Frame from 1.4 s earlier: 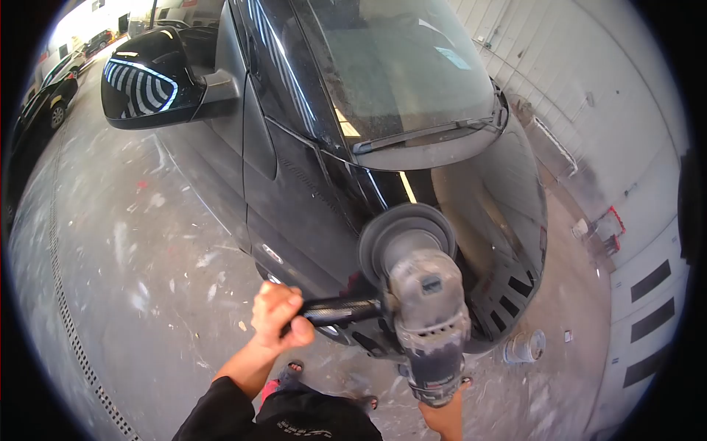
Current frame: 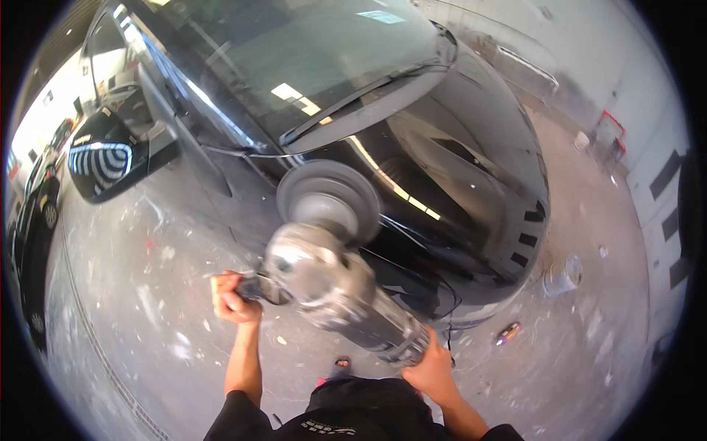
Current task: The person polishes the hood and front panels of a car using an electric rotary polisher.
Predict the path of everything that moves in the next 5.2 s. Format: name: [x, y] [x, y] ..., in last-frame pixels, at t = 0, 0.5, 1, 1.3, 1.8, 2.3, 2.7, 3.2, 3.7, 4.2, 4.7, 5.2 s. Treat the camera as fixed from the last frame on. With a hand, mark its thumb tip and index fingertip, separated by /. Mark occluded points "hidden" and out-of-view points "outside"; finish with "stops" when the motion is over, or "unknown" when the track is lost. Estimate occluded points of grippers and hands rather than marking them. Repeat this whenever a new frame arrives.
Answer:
grey electric rotary polisher: [334, 287] [392, 325] [466, 343] [393, 329] [451, 344] [532, 314] [528, 314] [431, 307] [517, 298] [518, 269] [365, 246] [470, 292]
left hand: [228, 290]/[237, 280] [312, 327]/[311, 320] [430, 348]/[444, 342] [327, 332]/[331, 318] [425, 353]/[425, 343] [540, 329]/[543, 320] [522, 337]/[529, 325] [335, 322]/[338, 325] [475, 297]/[480, 298] [465, 273]/[462, 279] [207, 278]/[217, 290] [387, 330]/[384, 330]
right hand: [406, 360]/[421, 325] [414, 381]/[431, 357] [429, 382]/[435, 371] [408, 374]/[423, 355] [442, 383]/[453, 365] [509, 375]/[506, 364] [513, 380]/[510, 371] [469, 378]/[477, 352] [501, 396]/[500, 386] [514, 378]/[507, 369] [451, 346]/[453, 306] [504, 381]/[500, 365]

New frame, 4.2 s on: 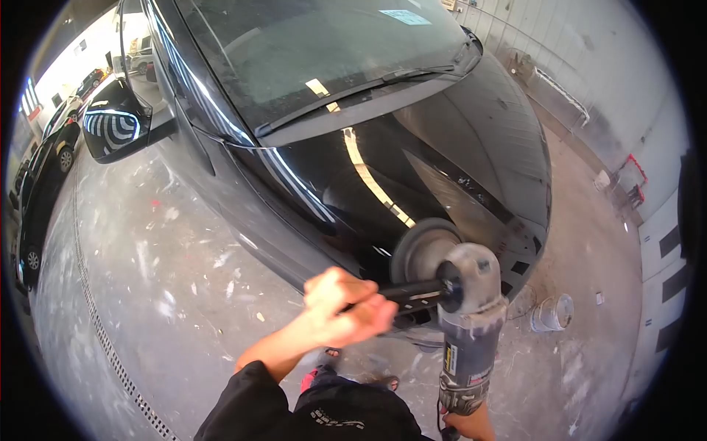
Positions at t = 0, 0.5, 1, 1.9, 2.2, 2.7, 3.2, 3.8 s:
grey electric rotary polisher: [470, 309] [301, 248] [413, 319] [530, 290] [515, 242] [503, 243] [545, 286] [505, 288]
left hand: [388, 301]/[375, 307] [161, 247]/[167, 258] [292, 331]/[292, 330] [498, 276]/[501, 281] [454, 233]/[458, 242] [452, 239]/[447, 257] [531, 288]/[540, 288] [481, 303]/[468, 311]
right hand: [446, 416]/[443, 405] [374, 366]/[391, 327] [432, 416]/[435, 399] [513, 389]/[511, 379] [524, 354]/[518, 340] [532, 337]/[521, 317] [540, 365]/[535, 357] [539, 350]/[532, 335]

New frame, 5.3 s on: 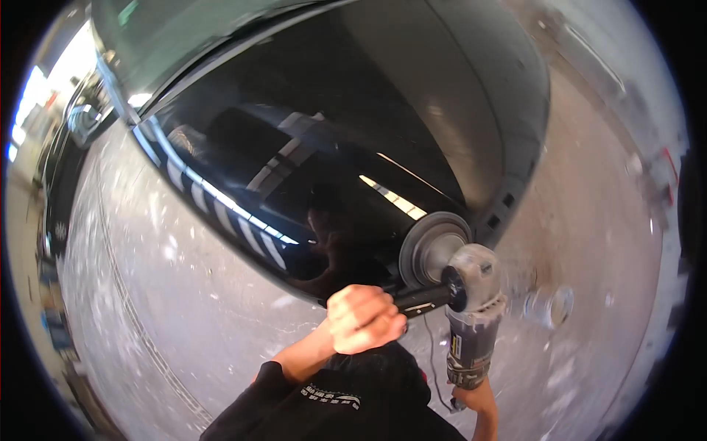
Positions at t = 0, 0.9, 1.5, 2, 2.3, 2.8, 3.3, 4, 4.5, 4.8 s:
grey electric rotary polisher: [472, 298] [229, 223] [382, 130] [448, 130] [293, 180] [233, 226] [451, 297] [373, 215] [481, 308] [513, 314]
left hand: [395, 311]/[385, 315] [131, 283]/[141, 295] [180, 163]/[186, 192] [234, 80]/[226, 114] [123, 206]/[137, 228] [105, 253]/[119, 268] [301, 301]/[296, 316] [179, 208]/[193, 234] [418, 314]/[409, 324] [475, 299]/[480, 312]
right hand: [451, 391]/[453, 371] [383, 337]/[380, 277] [475, 296]/[460, 261] [486, 300]/[481, 279] [407, 313]/[407, 267] [367, 349]/[372, 307] [459, 399]/[459, 367] [441, 348]/[449, 309] [467, 404]/[469, 381] [471, 403]/[471, 387]

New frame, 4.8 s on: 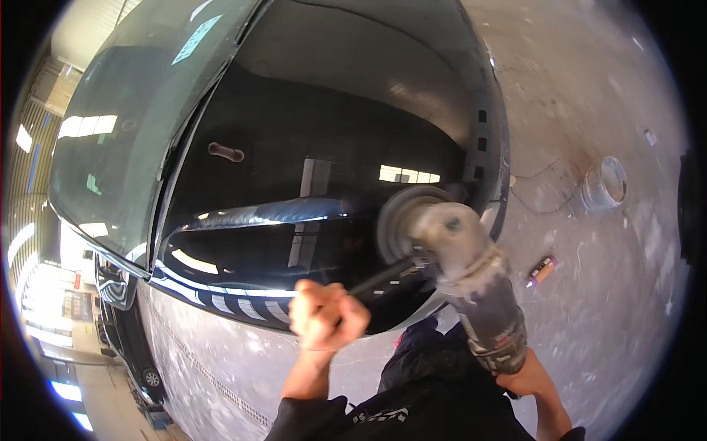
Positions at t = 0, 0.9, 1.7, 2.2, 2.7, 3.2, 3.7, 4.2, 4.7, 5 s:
grey electric rotary polisher: [467, 268] [502, 269] [432, 343] [501, 258] [518, 181] [519, 131] [509, 227] [521, 132] [511, 198] [496, 256]
left hand: [335, 294]/[333, 307] [427, 305]/[426, 315] [373, 407]/[361, 398] [509, 301]/[479, 294] [549, 190]/[543, 205] [540, 124]/[540, 142] [528, 246]/[529, 264] [543, 132]/[534, 145] [540, 209]/[529, 217] [521, 282]/[509, 279]
right hand: [495, 377]/[492, 357] [524, 359]/[518, 337] [506, 350]/[505, 324] [534, 277]/[530, 256] [544, 216]/[536, 201] [542, 189]/[533, 175] [536, 249]/[528, 235] [542, 190]/[534, 173] [533, 237]/[526, 221] [518, 275]/[514, 262]

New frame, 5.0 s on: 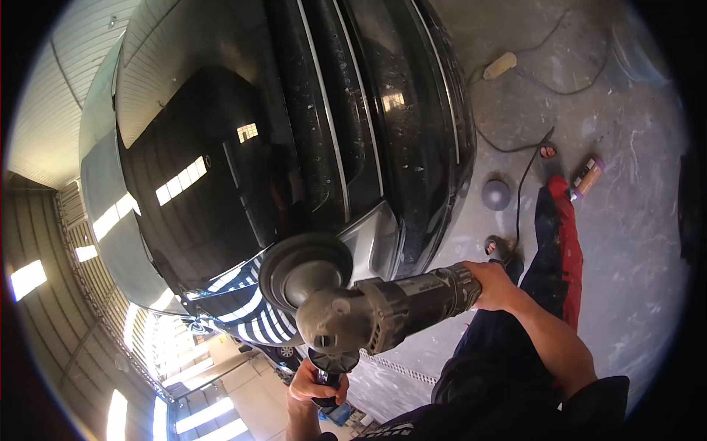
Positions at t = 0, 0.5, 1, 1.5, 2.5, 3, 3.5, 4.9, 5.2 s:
grey electric rotary polisher: [373, 312] [361, 264] [354, 272] [352, 290] [339, 217] [350, 335] [362, 252] [329, 187] [334, 208]
left hand: [331, 394]/[347, 370] [317, 376]/[327, 348] [320, 391]/[330, 354] [320, 399]/[326, 366] [279, 360]/[303, 317] [319, 401]/[322, 385] [320, 366]/[318, 348] [276, 325]/[278, 300] [278, 334]/[281, 310]
right hand: [462, 298]/[459, 273] [478, 253]/[469, 225] [471, 255]/[449, 227] [461, 274]/[441, 245] [480, 235]/[462, 193] [446, 324]/[437, 299] [499, 246]/[484, 214] [484, 192]/[452, 159] [481, 210]/[452, 179]

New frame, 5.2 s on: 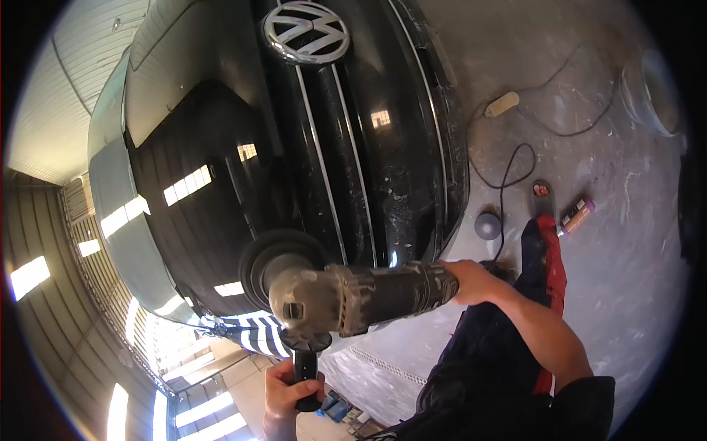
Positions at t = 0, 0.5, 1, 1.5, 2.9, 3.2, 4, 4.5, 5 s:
grey electric rotary polisher: [342, 300] [340, 294] [343, 205] [348, 283] [347, 304] [344, 294] [328, 256] [344, 300] [334, 277]
left hand: [314, 383]/[312, 366] [309, 379]/[309, 363] [298, 322]/[299, 304] [312, 375]/[315, 354] [325, 376]/[312, 356] [322, 372]/[305, 352] [304, 348]/[291, 334] [325, 374]/[314, 354] [310, 371]/[300, 347]
right hand: [450, 291]/[432, 264] [451, 289]/[437, 261] [473, 233]/[461, 198] [460, 287]/[448, 261] [446, 278]/[432, 257] [441, 263]/[429, 246] [433, 251]/[418, 226] [445, 284]/[428, 260] [466, 257]/[442, 225]

